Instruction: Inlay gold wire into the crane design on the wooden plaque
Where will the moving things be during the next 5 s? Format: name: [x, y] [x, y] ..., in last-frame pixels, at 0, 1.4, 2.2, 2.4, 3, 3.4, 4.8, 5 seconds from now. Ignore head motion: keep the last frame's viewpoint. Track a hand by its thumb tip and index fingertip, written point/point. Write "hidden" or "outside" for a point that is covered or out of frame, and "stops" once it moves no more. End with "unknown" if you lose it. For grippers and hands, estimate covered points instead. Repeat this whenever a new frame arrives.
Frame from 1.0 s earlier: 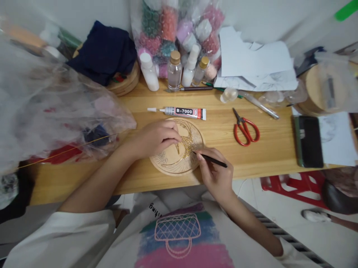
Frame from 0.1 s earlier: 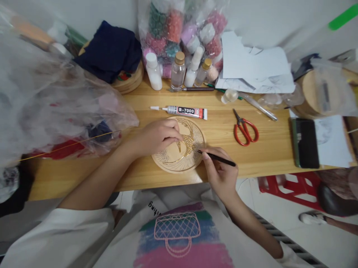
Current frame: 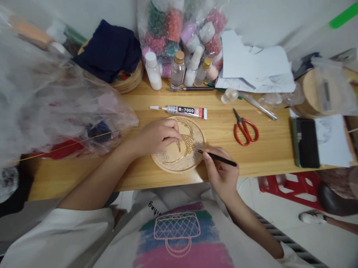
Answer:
black tweezers: [218, 158] [212, 159] [212, 159] [211, 158] [211, 160] [212, 161] [224, 150] [225, 151]
thin gold wire: [103, 134] [104, 134] [103, 134] [104, 134] [102, 135] [101, 133] [112, 139] [113, 139]
left hand: [178, 137]/[181, 143] [178, 137]/[181, 143] [177, 137]/[182, 143] [177, 137]/[182, 143] [179, 137]/[181, 141] [185, 132]/[186, 136] [178, 141]/[177, 146] [178, 143]/[177, 146]
right hand: [205, 154]/[200, 152] [200, 156]/[194, 153] [200, 155]/[194, 153] [199, 155]/[193, 153] [199, 157]/[193, 155] [199, 158]/[193, 156] [209, 148]/[205, 145] [209, 147]/[205, 145]

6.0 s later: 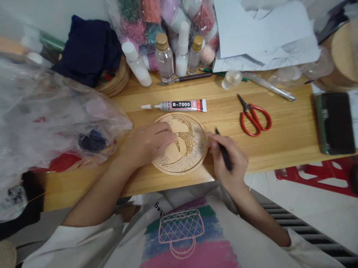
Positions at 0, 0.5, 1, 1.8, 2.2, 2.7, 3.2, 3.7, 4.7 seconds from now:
black tweezers: [224, 151] [214, 142] [215, 141] [215, 141] [215, 141] [215, 140] [244, 155] [222, 156] [219, 156]
left hand: [174, 138]/[174, 142] [174, 137]/[176, 141] [174, 138]/[180, 140] stops
right hand: [212, 146]/[207, 137] [209, 145]/[204, 135] [210, 143]/[205, 134] [209, 141]/[205, 134] [209, 142]/[205, 134] [206, 141]/[206, 134] [232, 145]/[221, 141] [207, 153]/[203, 150] [206, 153]/[200, 150]

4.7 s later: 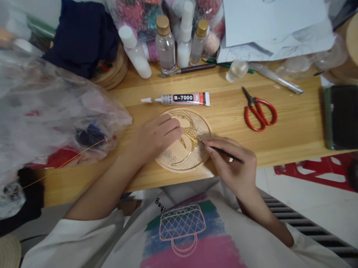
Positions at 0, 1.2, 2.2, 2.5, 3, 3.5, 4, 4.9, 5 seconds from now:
black tweezers: [223, 152] [216, 157] [217, 157] [220, 158] [242, 144] [253, 149] [236, 145] hidden hidden
left hand: [179, 132]/[180, 134] [179, 131]/[179, 135] [178, 131]/[179, 135] [179, 132]/[180, 135] [180, 131]/[180, 135] [177, 132]/[181, 134] [169, 133]/[177, 136] unknown
right hand: [209, 148]/[203, 146] [206, 152]/[201, 148] [205, 152]/[201, 148] [208, 153]/[204, 147] [228, 137]/[224, 129] [239, 139]/[229, 139] [234, 145]/[222, 143] unknown

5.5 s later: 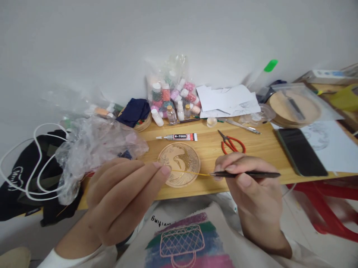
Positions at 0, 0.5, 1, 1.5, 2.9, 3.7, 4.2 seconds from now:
black tweezers: [245, 174] [249, 177] [249, 180] [249, 181] [250, 172] [217, 151] [209, 146]
thin gold wire: [178, 171] [179, 175] [179, 177] [179, 179] [180, 158] hidden hidden
left hand: [152, 174]/[163, 172] [155, 181]/[167, 177] [155, 182]/[166, 179] [151, 181]/[165, 180] [164, 161]/[170, 161] unknown
right hand: [238, 177]/[233, 171] [240, 179]/[237, 175] [242, 182]/[237, 176] [240, 184]/[236, 180] [233, 168]/[235, 165] [208, 147]/[203, 138] [185, 158]/[184, 159]

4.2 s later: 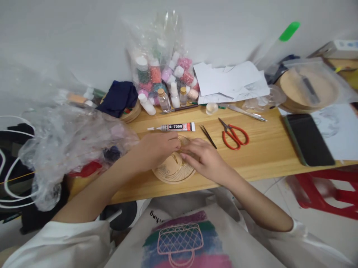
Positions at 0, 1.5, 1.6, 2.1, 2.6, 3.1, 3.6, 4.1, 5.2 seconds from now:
red-handled scissors: [232, 133] [232, 133] [232, 133] [232, 133] [232, 133] [232, 133] [232, 133] [232, 133] [247, 132]
thin gold wire: hidden [81, 178] [82, 178] [81, 189] [84, 186] [88, 183] [89, 180] [81, 185] [79, 187]
left hand: [175, 146]/[175, 151] [169, 154]/[175, 154] [167, 153]/[175, 153] [167, 153]/[174, 152] [170, 153]/[174, 152] stops
right hand: [182, 153]/[180, 153] [195, 157]/[196, 149] [195, 156]/[195, 149] [195, 155]/[194, 149] [195, 155]/[194, 149] [195, 155]/[195, 149] [194, 155]/[194, 149] [214, 145]/[213, 141] [241, 140]/[254, 142]

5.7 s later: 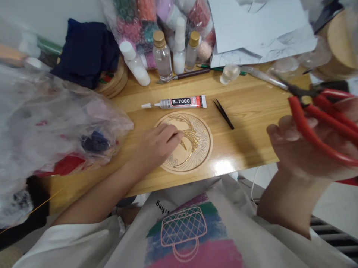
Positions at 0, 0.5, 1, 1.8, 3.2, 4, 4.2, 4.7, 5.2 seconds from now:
red-handled scissors: [322, 113] [285, 138] [243, 146] [231, 146] [230, 143] [214, 140] [209, 140] [200, 144] [192, 148]
thin gold wire: [51, 197] [54, 196] [55, 194] [55, 194] [54, 198] [72, 189] [70, 188] [77, 172] [78, 173]
left hand: [179, 136]/[179, 137] [179, 135]/[179, 136] [179, 134]/[178, 137] [180, 135]/[179, 136] [178, 135]/[180, 136] [177, 136]/[180, 134] [178, 138]/[179, 137] [176, 141]/[179, 141] [176, 143]/[178, 140]
right hand: [342, 144]/[337, 109] [345, 136]/[280, 131] [264, 148]/[238, 142] [237, 147]/[222, 149] [235, 142]/[220, 144] [218, 138]/[203, 142] [214, 138]/[202, 142] [204, 144]/[195, 147] [193, 153]/[190, 151]

